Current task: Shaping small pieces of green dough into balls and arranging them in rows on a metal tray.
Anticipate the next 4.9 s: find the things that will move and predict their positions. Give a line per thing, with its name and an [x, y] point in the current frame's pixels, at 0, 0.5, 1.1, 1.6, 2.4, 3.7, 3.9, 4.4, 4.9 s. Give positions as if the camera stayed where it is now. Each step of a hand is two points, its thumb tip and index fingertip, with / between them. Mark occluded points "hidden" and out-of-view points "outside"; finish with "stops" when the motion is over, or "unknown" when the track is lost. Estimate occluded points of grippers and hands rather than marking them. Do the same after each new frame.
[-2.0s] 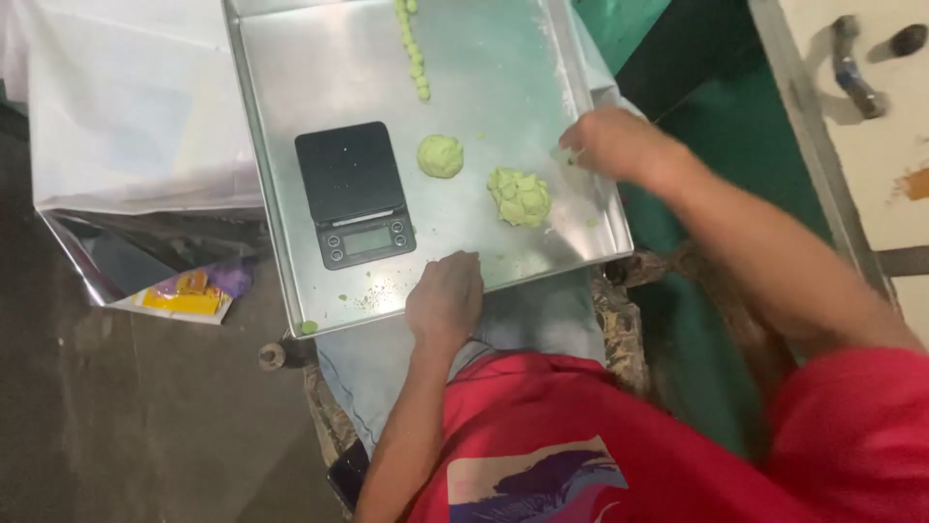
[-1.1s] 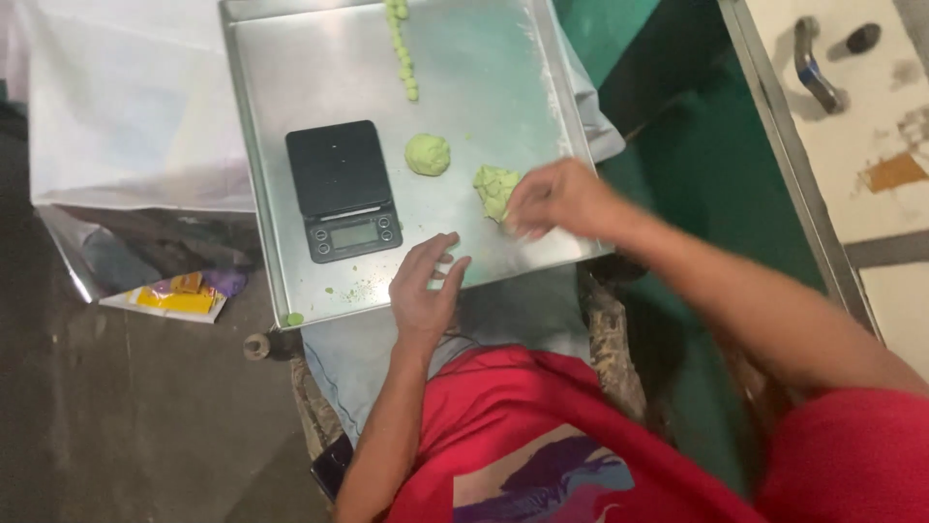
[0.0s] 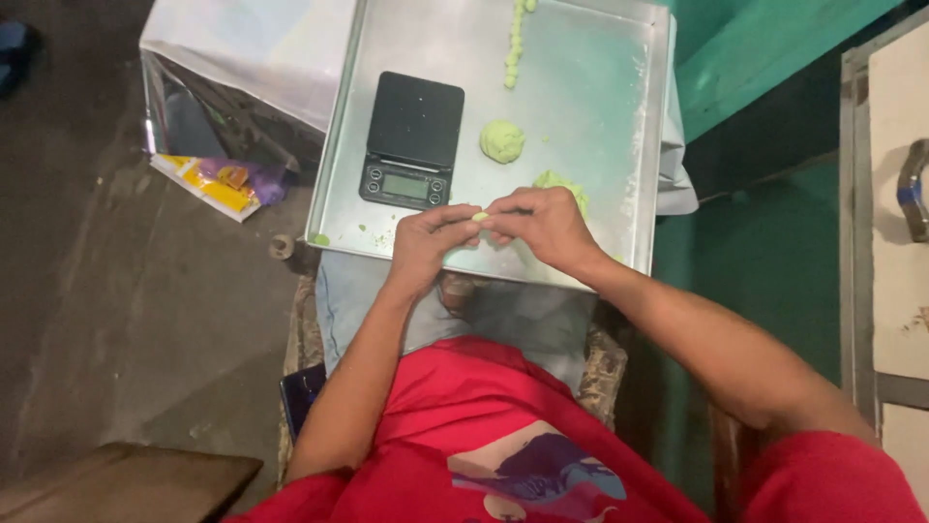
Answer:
small green dough ball: [479, 216] [474, 230] [476, 228] [484, 226] [534, 159] [481, 214] [475, 218] [475, 210] [470, 218]
left hand: [479, 227]/[476, 207] [479, 239]/[478, 217] [470, 224]/[469, 225] [480, 225]/[487, 234] [472, 211]/[485, 207] [475, 217]/[474, 208] [466, 219]/[473, 219] [472, 218]/[471, 202] [473, 224]/[469, 210]
right hand: [487, 223]/[487, 215] [483, 229]/[482, 227] [473, 240]/[466, 220] [473, 243]/[467, 221] [526, 168]/[518, 161] [481, 225]/[481, 210] [482, 228]/[479, 208] [486, 214]/[482, 208] [478, 217]/[478, 210]

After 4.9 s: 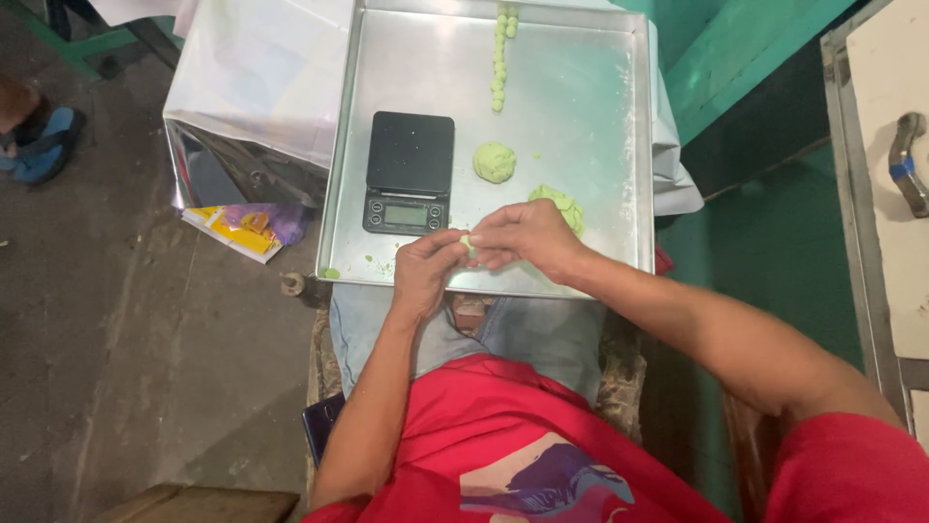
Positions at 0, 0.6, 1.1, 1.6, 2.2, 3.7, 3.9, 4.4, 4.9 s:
small green dough ball: [466, 241] [470, 241] [480, 246] [529, 155] [541, 160] [555, 148] [548, 130] [512, 41] [504, 37]
left hand: [470, 246]/[466, 233] [468, 242]/[484, 246] [473, 246]/[477, 248] [490, 248]/[486, 252] [492, 250]/[486, 254] [490, 255]/[483, 258] [490, 257]/[483, 264] [486, 247]/[479, 255] [486, 241]/[477, 246]
right hand: [472, 239]/[473, 233] [472, 249]/[464, 237] [472, 258]/[460, 243] [535, 160]/[524, 150] [531, 168]/[527, 159] [542, 158]/[550, 140] [546, 126]/[551, 116] [509, 44]/[518, 38] [504, 38]/[508, 38]

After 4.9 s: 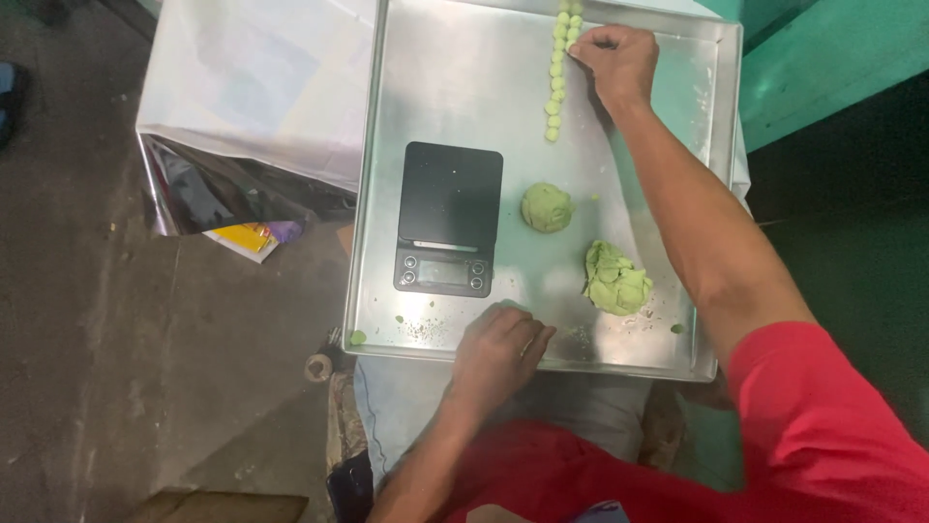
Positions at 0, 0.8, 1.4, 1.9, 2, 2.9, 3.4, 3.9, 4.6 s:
small green dough ball: hidden hidden [623, 292] [562, 334] [547, 336] [548, 295] [556, 314] [554, 306] [630, 274]
left hand: [552, 328]/[539, 331] [547, 333]/[539, 330] [556, 337]/[547, 320] [566, 350]/[560, 321] [563, 348]/[555, 322] [556, 302]/[549, 282] [557, 321]/[553, 303] [539, 305]/[540, 292] [616, 314]/[603, 274]
right hand: [571, 48]/[576, 49] [623, 288]/[630, 258] [633, 313]/[624, 284] [565, 336]/[565, 323] [560, 338]/[559, 321] [582, 314]/[574, 281] [569, 326]/[565, 305] [566, 316]/[563, 297] [638, 282]/[641, 259]

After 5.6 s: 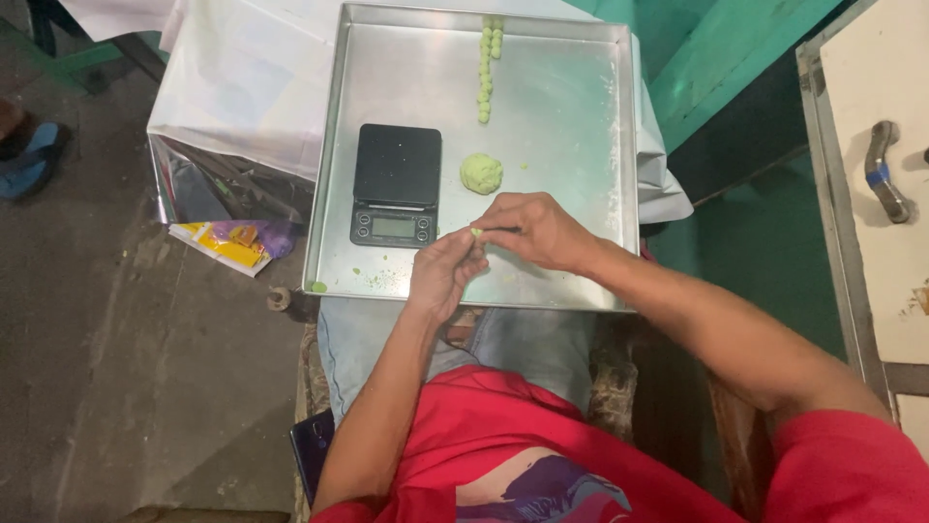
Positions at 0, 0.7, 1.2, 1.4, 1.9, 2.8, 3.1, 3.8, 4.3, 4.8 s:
small green dough ball: [476, 232] [478, 230] [480, 233] [486, 241] [471, 233] [471, 236] [471, 240] [484, 203] [493, 176] [480, 223]
left hand: [469, 237]/[477, 228] [480, 239]/[481, 222] [481, 241]/[481, 226] [485, 249]/[477, 222] [471, 240]/[468, 225] [466, 243]/[468, 234] [468, 234]/[481, 223] [478, 256]/[467, 217] [464, 232]/[470, 217] [467, 218]/[484, 231]
right hand: [479, 238]/[471, 232] [483, 236]/[480, 226] [486, 238]/[487, 225] [491, 239]/[492, 234] [481, 242]/[477, 228] [477, 242]/[474, 230] [471, 242]/[468, 237] [468, 266]/[451, 254] [502, 177]/[489, 177] [470, 236]/[472, 222]

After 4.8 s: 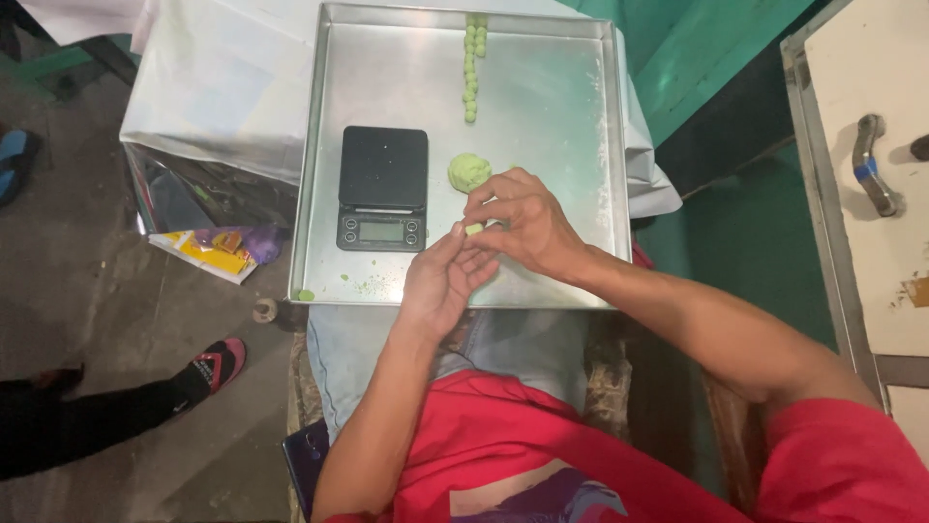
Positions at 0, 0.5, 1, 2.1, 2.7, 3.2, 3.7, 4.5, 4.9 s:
small green dough ball: [473, 228] [465, 227] [470, 234] [470, 236] [481, 253] [479, 250] [448, 257] hidden hidden
left hand: [459, 223]/[477, 235] [459, 231]/[460, 218] [460, 233]/[467, 226] [457, 234]/[478, 230] [474, 257]/[479, 250] [476, 251]/[485, 237] [466, 254]/[478, 259] [423, 278]/[423, 264] [421, 289]/[423, 299]
right hand: [463, 242]/[464, 227] [465, 239]/[455, 221] [469, 244]/[465, 223] [468, 246]/[466, 222] [484, 264]/[479, 245] [476, 259]/[473, 241] [449, 272]/[446, 256] [508, 155]/[515, 123] [516, 114]/[527, 80]

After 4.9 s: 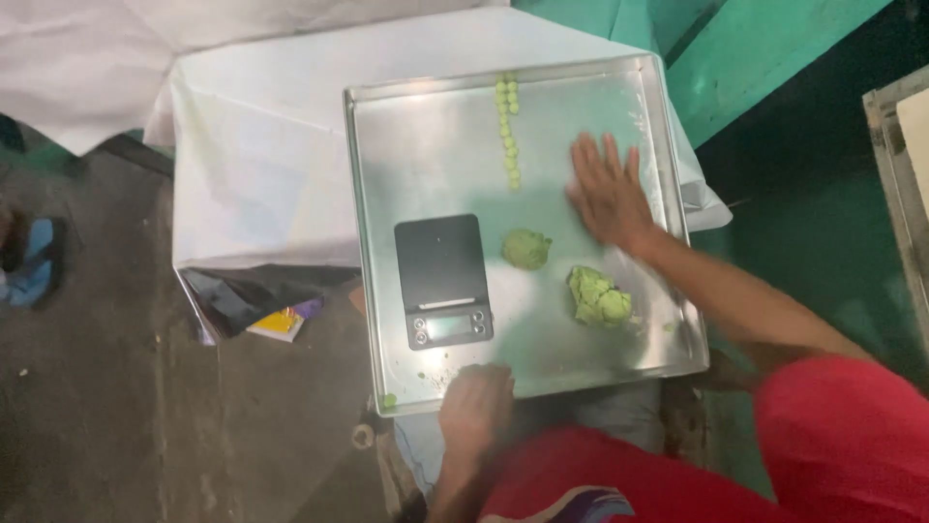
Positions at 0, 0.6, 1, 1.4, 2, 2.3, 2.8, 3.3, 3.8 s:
small green dough ball: hidden hidden [582, 175] [572, 158] [513, 117] stops
large round green dough ball: [525, 248] [525, 248] [525, 248] [525, 248] [525, 248] [525, 248] [525, 248] [545, 262] [559, 284]
left hand: [502, 381]/[504, 387] [506, 375]/[507, 366] [503, 374]/[505, 368] [502, 375]/[502, 370] [499, 375]/[500, 373] [499, 382]/[499, 393] [526, 334]/[528, 313] [544, 279]/[542, 235] [578, 284]/[586, 264]
right hand: [571, 187]/[576, 146] [551, 185]/[558, 141] [610, 151]/[613, 122] [563, 165]/[571, 151] [514, 121]/[516, 113] [541, 121]/[538, 100] [597, 261]/[586, 242] [611, 261]/[600, 244] [596, 301]/[606, 271]

